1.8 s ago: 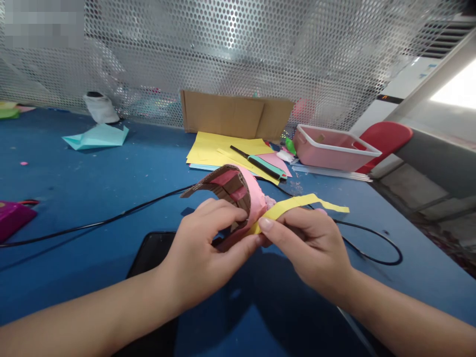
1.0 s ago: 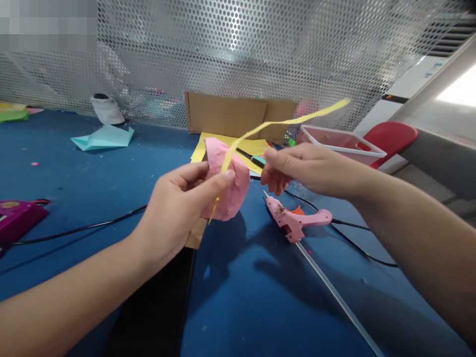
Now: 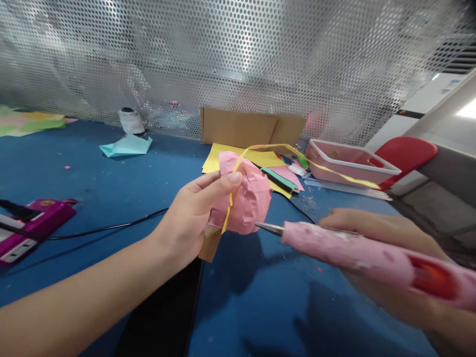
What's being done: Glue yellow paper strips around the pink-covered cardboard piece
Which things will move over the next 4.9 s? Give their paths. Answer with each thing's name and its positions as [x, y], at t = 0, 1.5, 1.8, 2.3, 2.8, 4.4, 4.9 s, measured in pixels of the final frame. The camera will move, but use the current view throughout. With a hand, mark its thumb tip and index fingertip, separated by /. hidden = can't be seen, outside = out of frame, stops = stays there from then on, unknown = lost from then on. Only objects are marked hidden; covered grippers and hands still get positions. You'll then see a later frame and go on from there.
pink-covered cardboard piece: [241, 195] [257, 206] [259, 208] [261, 212] [263, 210] [250, 198] [239, 186]
yellow paper strip: [271, 146] [291, 167] [293, 171] [293, 176] [294, 176] [283, 168] [274, 173]
pink hot glue gun: [372, 258] [338, 290] [339, 290] [347, 288] [344, 288] hidden [318, 286]
left hand: [247, 173]/[245, 182] [260, 195]/[264, 204] [263, 196]/[266, 205] [266, 203]/[267, 206] [269, 202]/[268, 206] [259, 195]/[253, 201] [263, 206]/[253, 201]
right hand: [322, 252]/[317, 245] [321, 265]/[323, 267] [324, 260]/[326, 267] [329, 254]/[331, 267] [325, 261]/[323, 261] unknown

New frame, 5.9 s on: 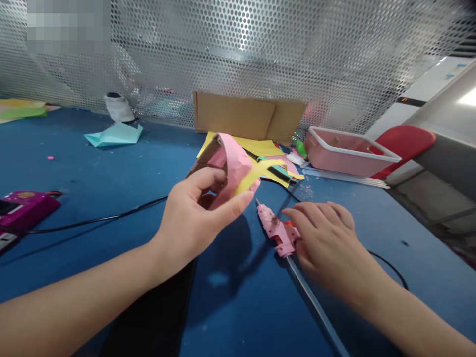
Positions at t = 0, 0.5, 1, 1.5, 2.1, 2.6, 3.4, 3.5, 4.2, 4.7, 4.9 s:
pink-covered cardboard piece: [229, 169] [261, 200] [255, 202] [255, 200] [266, 198] [270, 200] [271, 202] [271, 203] [264, 199] stops
yellow paper strip: [266, 164] [294, 211] [290, 232] [294, 230] [296, 237] [292, 241] [290, 242] [289, 242] [294, 234] stops
pink hot glue gun: [279, 231] [287, 250] stops
left hand: [251, 195]/[236, 196] [271, 242]/[262, 238] [262, 250]/[256, 252] [267, 244]/[264, 237] [267, 247]/[277, 223] [266, 246]/[282, 225] [269, 249]/[275, 236] [270, 250]/[275, 237] [266, 244]/[269, 233] [276, 251]/[272, 234] [274, 250]/[269, 236]
right hand: [301, 234]/[285, 221] [289, 241]/[277, 237] [293, 238]/[279, 244] [296, 235]/[283, 240] [291, 240]/[286, 248] [291, 242]/[289, 255] [291, 245]/[289, 254] [291, 247]/[288, 253] [297, 241]/[297, 242] [299, 243]/[297, 241] [303, 241]/[292, 244]

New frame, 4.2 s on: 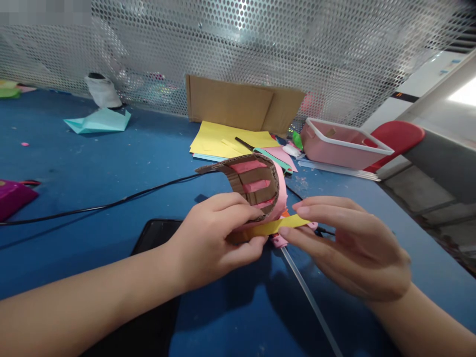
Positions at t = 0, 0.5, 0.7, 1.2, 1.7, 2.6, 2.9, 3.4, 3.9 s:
pink-covered cardboard piece: [258, 187] [260, 188] [260, 188] [261, 188] [260, 189] [249, 173] [230, 158] [230, 165] [237, 172]
yellow paper strip: [289, 223] [290, 224] [289, 224] [289, 227] [289, 228] [288, 206] [276, 178] [277, 187] [283, 196]
pink hot glue gun: [280, 236] [280, 236] [280, 236] [280, 236] [280, 236] [280, 236] [275, 223] [331, 212] [346, 243]
left hand: [260, 234]/[263, 222] [270, 240]/[265, 223] [267, 239]/[263, 225] [269, 238]/[267, 223] [272, 238]/[269, 223] [258, 219]/[255, 212] [242, 197]/[230, 195] [233, 201]/[232, 199] [238, 210]/[241, 203]
right hand: [291, 230]/[292, 231] [293, 232]/[292, 229] [298, 229]/[287, 232] [299, 233]/[287, 243] [295, 232]/[286, 245] [299, 222]/[290, 226] [301, 231]/[284, 218] [330, 213]/[316, 205] [321, 240]/[309, 225]

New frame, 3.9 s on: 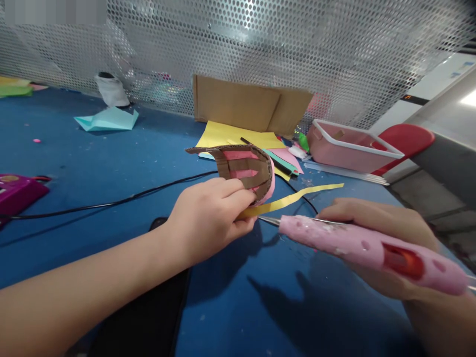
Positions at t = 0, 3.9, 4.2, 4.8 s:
yellow paper strip: [294, 197] [303, 203] [303, 202] [297, 197]
pink hot glue gun: [364, 248] [340, 253] [336, 253] [333, 260]
left hand: [247, 211]/[250, 204] [256, 215]/[256, 209] [254, 215]/[256, 206] [256, 209]/[249, 203]
right hand: [336, 244]/[322, 228] [337, 241]/[334, 241] [328, 239]/[334, 242] [335, 255]/[323, 234]

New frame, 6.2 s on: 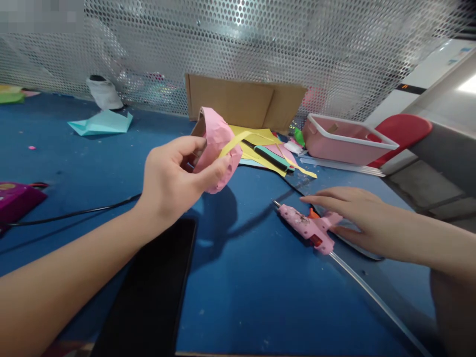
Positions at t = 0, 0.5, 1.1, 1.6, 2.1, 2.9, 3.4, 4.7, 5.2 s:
pink-covered cardboard piece: [218, 148] [232, 167] [230, 162] [251, 147] [252, 189] [269, 221] [275, 235] [258, 231] [257, 230]
yellow paper strip: [243, 136] [264, 149] [255, 134] [256, 111] [249, 163] [241, 186] [248, 184] [243, 184] [242, 187]
left hand: [232, 158]/[212, 173] [246, 175]/[234, 178] [268, 186]/[249, 169] [273, 135]/[268, 129] [244, 182]/[247, 173] [233, 204]/[258, 194] [217, 237]/[207, 258] [250, 185]/[249, 195] [248, 189]/[247, 197]
right hand: [325, 215]/[300, 204] [265, 170]/[262, 183] [260, 131]/[262, 144] [286, 106]/[279, 124] [260, 160]/[264, 173] [260, 193]/[274, 201] [277, 192]/[290, 204] [260, 188]/[269, 198] [258, 188]/[262, 197]

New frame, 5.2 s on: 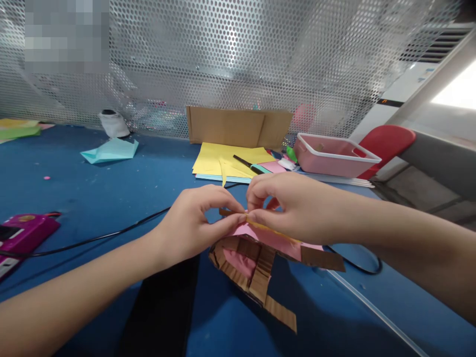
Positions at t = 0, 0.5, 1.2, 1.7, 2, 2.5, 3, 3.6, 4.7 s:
yellow paper strip: [242, 215] [243, 216] [243, 219] [241, 224] [235, 220] [229, 215] [226, 215] [228, 217] [231, 212]
left hand: [247, 217]/[247, 224] [245, 218]/[244, 224] [241, 219]/[239, 225] [233, 221]/[238, 230] [241, 223]/[241, 226] [232, 217]/[233, 222] [232, 219]/[231, 223] [227, 219]/[226, 225] [258, 278]/[259, 237]
right hand: [256, 215]/[259, 223] [248, 215]/[256, 224] [247, 220]/[258, 227] [244, 221]/[262, 231] [247, 219]/[259, 229] [233, 221]/[249, 228] [234, 220]/[246, 225] [235, 219]/[238, 226] [246, 219]/[252, 230]

